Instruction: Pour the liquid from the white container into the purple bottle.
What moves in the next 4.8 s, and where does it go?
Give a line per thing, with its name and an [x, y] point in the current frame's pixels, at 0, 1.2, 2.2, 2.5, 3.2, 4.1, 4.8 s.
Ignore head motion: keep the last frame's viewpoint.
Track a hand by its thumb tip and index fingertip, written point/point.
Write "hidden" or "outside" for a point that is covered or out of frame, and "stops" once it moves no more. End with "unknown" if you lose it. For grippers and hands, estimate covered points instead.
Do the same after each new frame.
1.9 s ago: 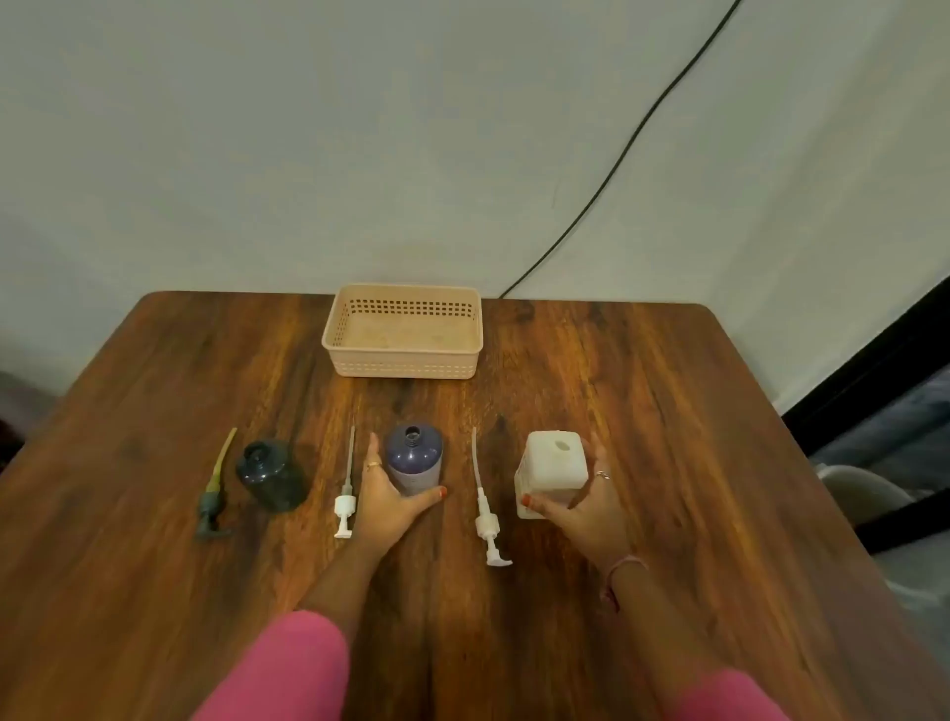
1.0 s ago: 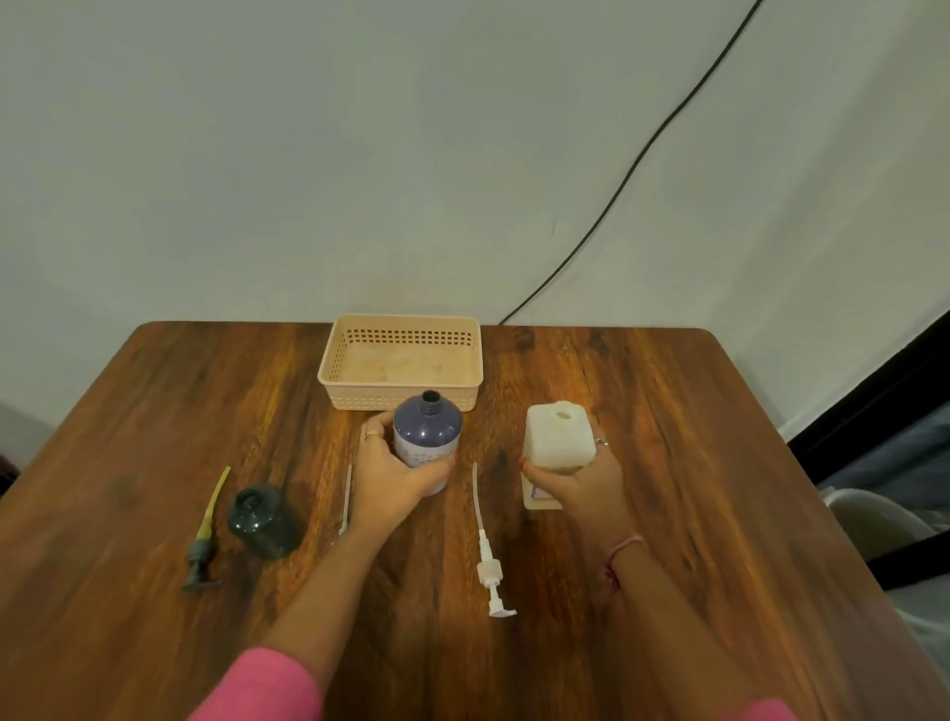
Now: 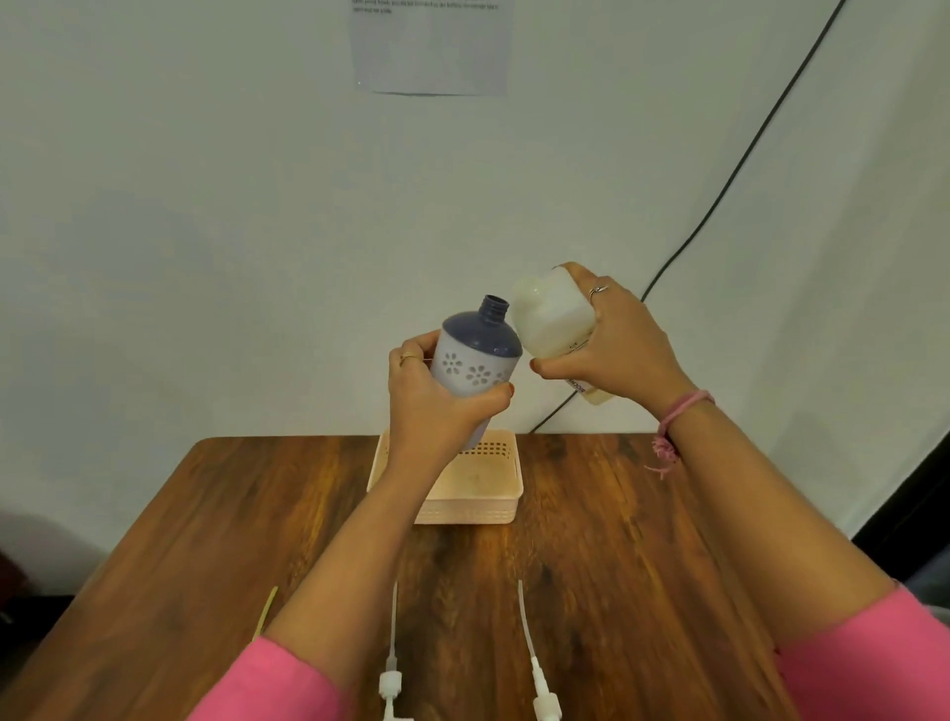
purple bottle: [477, 366] [435, 361] [434, 363] [432, 363] [427, 365] stops
white square container: [564, 326] [528, 294] [520, 290] [519, 287] [515, 285] stops
left hand: [513, 387]/[448, 334] [474, 380]/[405, 327] [473, 380]/[401, 326] [471, 379]/[400, 325] [469, 379]/[397, 328] stops
right hand: [530, 368]/[551, 276] [512, 345]/[514, 237] [507, 343]/[505, 232] [508, 341]/[503, 230] [509, 340]/[499, 228] [506, 337]/[493, 228] [504, 335]/[490, 227]

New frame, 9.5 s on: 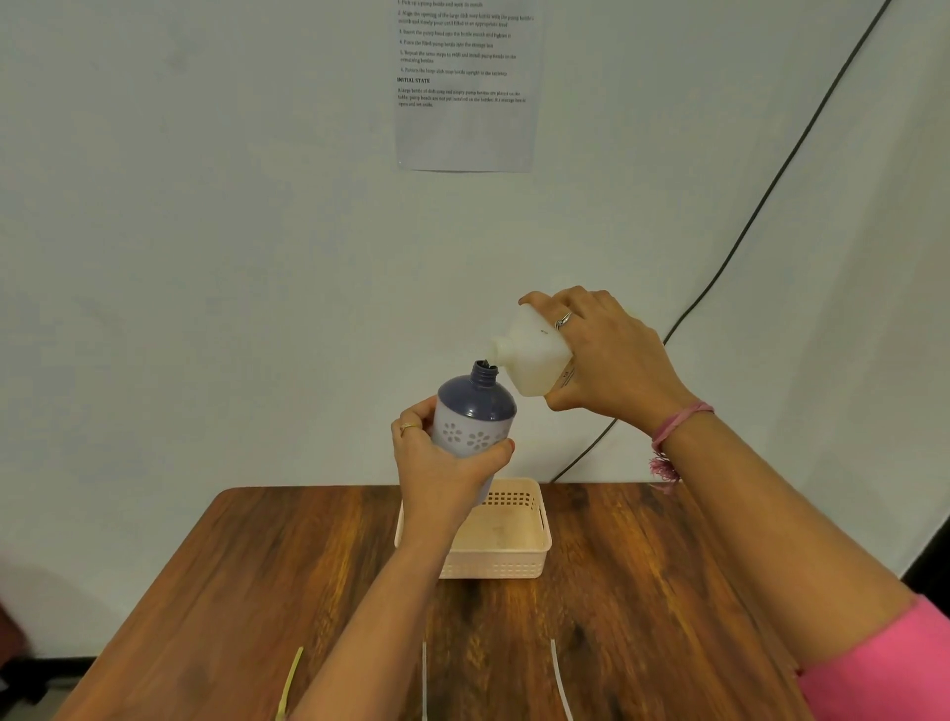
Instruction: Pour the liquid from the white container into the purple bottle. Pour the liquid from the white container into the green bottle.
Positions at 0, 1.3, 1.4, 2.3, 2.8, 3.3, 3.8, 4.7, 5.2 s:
purple bottle: [472, 428] [496, 479] [498, 496] [518, 704] stops
white square container: [548, 348] [620, 454] [629, 477] [665, 685] [667, 708] [666, 707] [665, 707] [650, 591] [619, 404]
green translucent bottle: hidden [330, 700] [330, 700] [330, 700] [330, 700] [330, 700] [335, 704] [420, 560] [502, 435]
left hand: [517, 446]/[445, 398] [528, 497]/[465, 447] [531, 516]/[468, 463] outside/[489, 666] outside/[487, 677] outside/[426, 672] outside/[317, 693] [468, 585]/[412, 545] [549, 461]/[487, 409]
right hand: [546, 394]/[528, 294] [582, 474]/[604, 406] [593, 496]/[617, 430] [641, 710]/[669, 647] outside/[669, 660] outside/[668, 665] outside/[669, 670] [621, 611]/[652, 559] [591, 444]/[604, 355]

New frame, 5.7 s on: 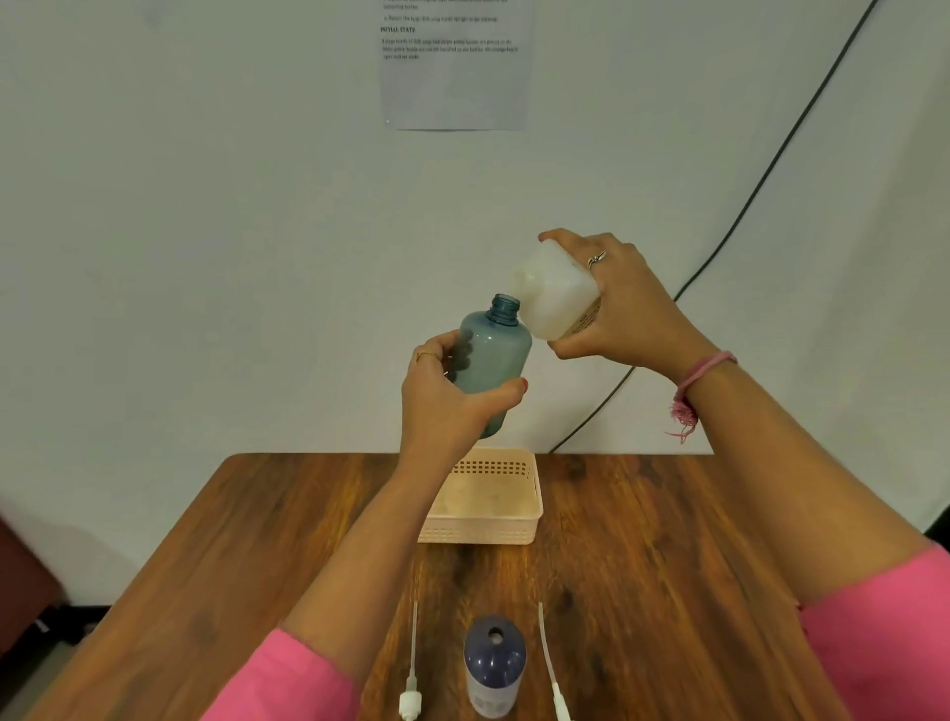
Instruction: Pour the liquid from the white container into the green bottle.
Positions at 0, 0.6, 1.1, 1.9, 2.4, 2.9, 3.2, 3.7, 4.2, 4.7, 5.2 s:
white square container: [567, 291] [554, 278] [549, 274] [541, 269] [536, 271] [533, 270] [530, 271] stops
green translucent bottle: [488, 363] [477, 359] [473, 358] [462, 355] [456, 355] [454, 356] stops
left hand: [525, 382]/[463, 328] [514, 375]/[451, 324] [509, 374]/[448, 323] [498, 372]/[436, 322] [492, 373]/[430, 323] [490, 376]/[430, 326] stops
right hand: [552, 346]/[543, 239] [549, 329]/[529, 223] [547, 324]/[524, 216] [537, 322]/[515, 210] [534, 323]/[509, 213] [532, 324]/[504, 215] [530, 324]/[502, 215] [530, 322]/[501, 212] [529, 321]/[495, 215] stops

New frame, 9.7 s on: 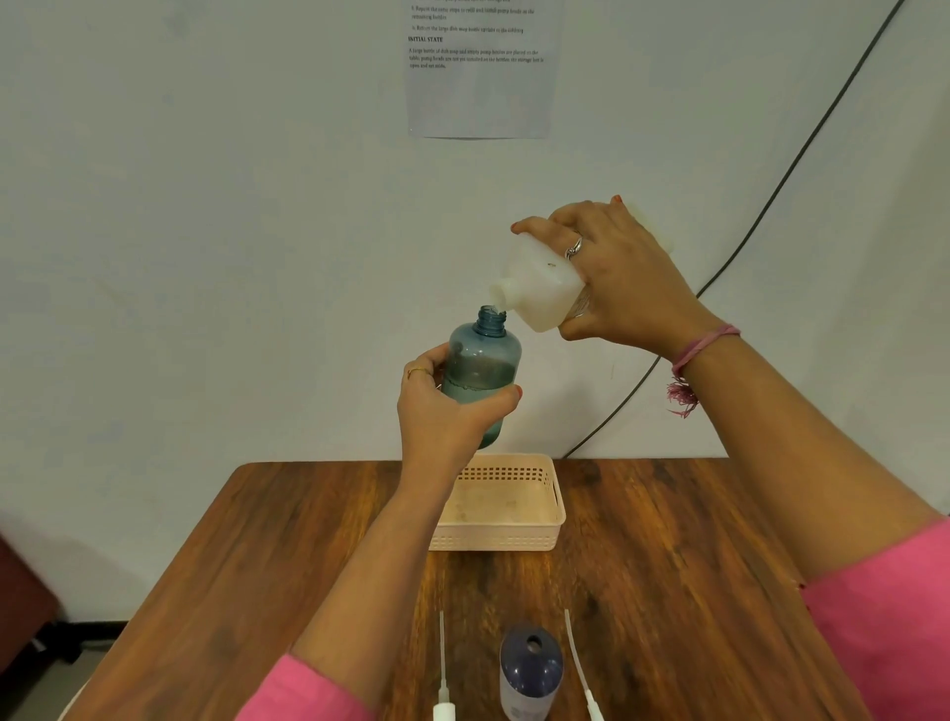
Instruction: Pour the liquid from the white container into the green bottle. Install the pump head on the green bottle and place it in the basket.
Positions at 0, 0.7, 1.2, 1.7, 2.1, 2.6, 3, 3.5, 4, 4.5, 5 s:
white square container: [557, 275] [549, 280] [534, 303] [548, 358] [551, 413] [551, 472] [555, 506] [570, 538] [619, 586] [681, 646] [697, 671]
green translucent bottle: [481, 373] [474, 374] [460, 377] [444, 416] [416, 484] [385, 589] [374, 633] [370, 651] stops
left hand: [519, 391]/[458, 341] [509, 390]/[449, 343] [494, 392]/[436, 347] [476, 429]/[422, 387] [446, 502]/[397, 458] [411, 611]/[371, 565] [399, 656]/[362, 613] [399, 676]/[359, 629] [445, 705]/[406, 684] [507, 715]/[476, 687] outside/[494, 701]
right hand: [558, 326]/[527, 224] [551, 327]/[520, 228] [529, 351]/[513, 253] [519, 394]/[538, 306] [518, 439]/[547, 362] [518, 498]/[553, 427] [522, 527]/[557, 461] [540, 558]/[575, 495] [587, 605]/[625, 538] [655, 668]/[686, 599] [673, 698]/[704, 616]

